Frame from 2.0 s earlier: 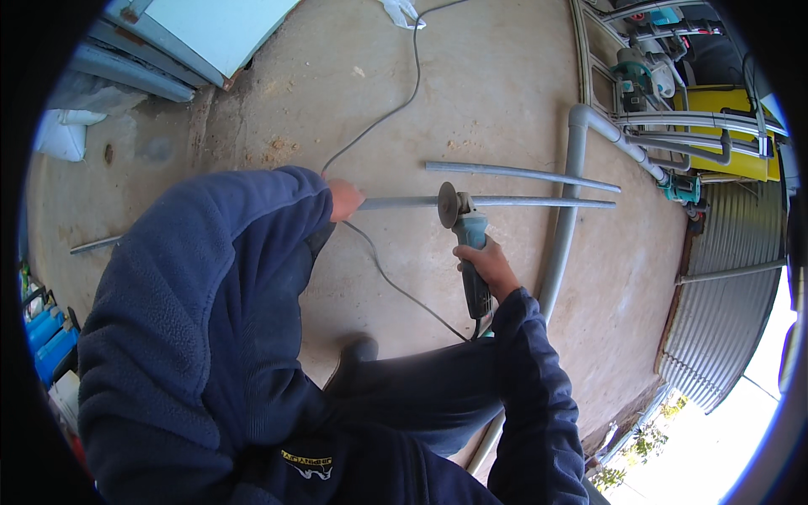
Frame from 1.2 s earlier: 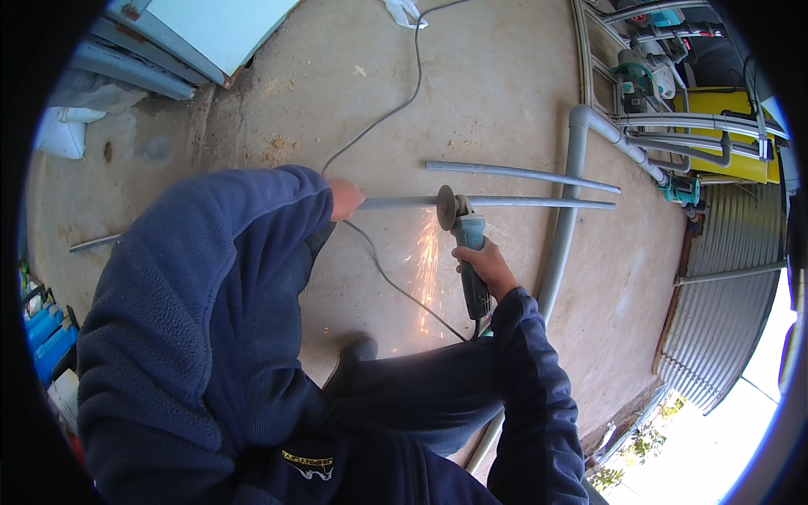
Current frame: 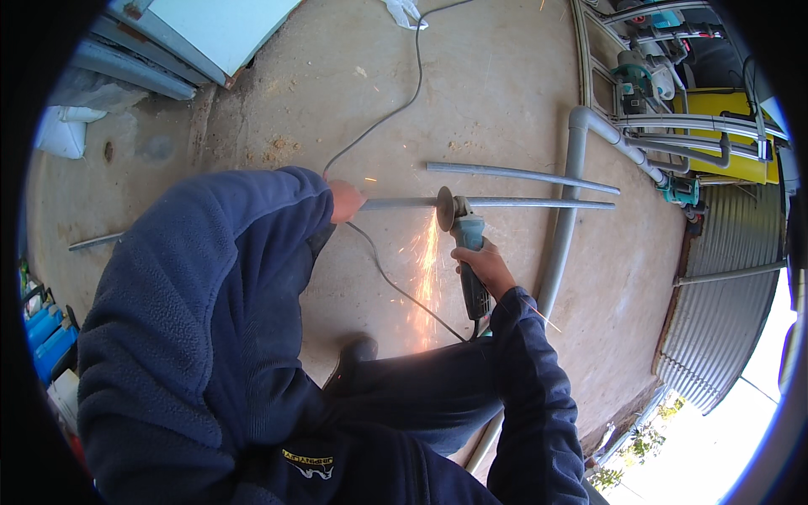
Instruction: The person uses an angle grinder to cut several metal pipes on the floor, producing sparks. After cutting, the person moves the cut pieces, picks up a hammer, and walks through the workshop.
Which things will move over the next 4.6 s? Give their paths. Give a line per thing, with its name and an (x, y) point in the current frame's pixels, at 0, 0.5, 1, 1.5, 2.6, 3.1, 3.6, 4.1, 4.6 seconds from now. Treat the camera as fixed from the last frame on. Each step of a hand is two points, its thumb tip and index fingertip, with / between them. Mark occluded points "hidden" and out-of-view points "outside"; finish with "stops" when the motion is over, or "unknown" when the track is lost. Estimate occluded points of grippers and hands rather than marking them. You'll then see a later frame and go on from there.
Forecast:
teal angle grinder: (468, 242) (468, 243) (468, 240) (467, 240) (493, 235) (522, 249) (517, 245) (521, 253) (503, 239)
long gray metal pipe: (381, 203) (382, 203) (381, 203) (381, 204) (401, 191) (414, 187) (430, 187) (370, 190) (413, 190)
left hand: (347, 211)/(355, 201) (347, 212)/(354, 202) (346, 211)/(354, 202) (347, 212)/(355, 202) (381, 203)/(383, 191) (398, 202)/(390, 190) (415, 198)/(416, 186) (353, 208)/(344, 201) (389, 195)/(397, 183)
right hand: (455, 251)/(461, 245) (455, 252)/(461, 245) (454, 250)/(460, 243) (454, 250)/(461, 244) (481, 240)/(481, 241) (513, 253)/(509, 249) (504, 253)/(503, 247) (511, 258)/(508, 253) (494, 245)/(495, 243)

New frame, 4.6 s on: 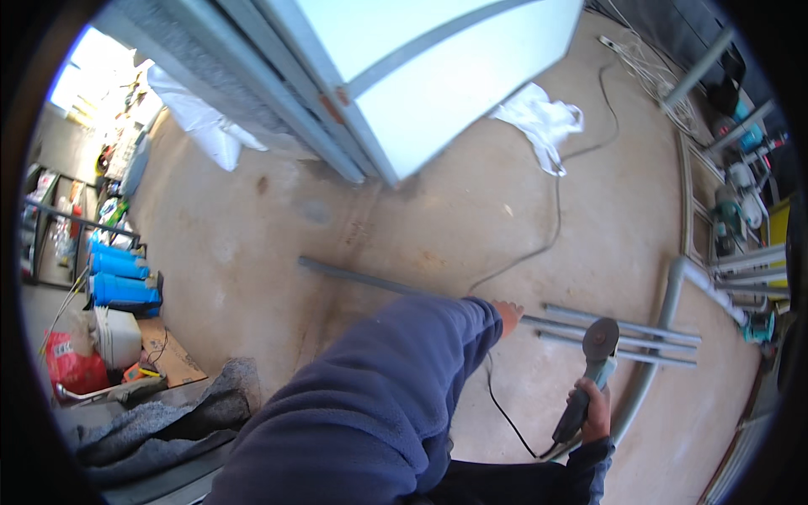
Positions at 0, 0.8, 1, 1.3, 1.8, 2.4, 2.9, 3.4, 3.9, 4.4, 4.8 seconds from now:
teal angle grinder: (592, 376) (563, 363) stops
long gray metal pipe: (528, 321) (512, 308) stops
left hand: (507, 321)/(516, 311) (486, 313)/(485, 302) stops
right hand: (584, 381)/(584, 379) (551, 369)/(556, 365) stops

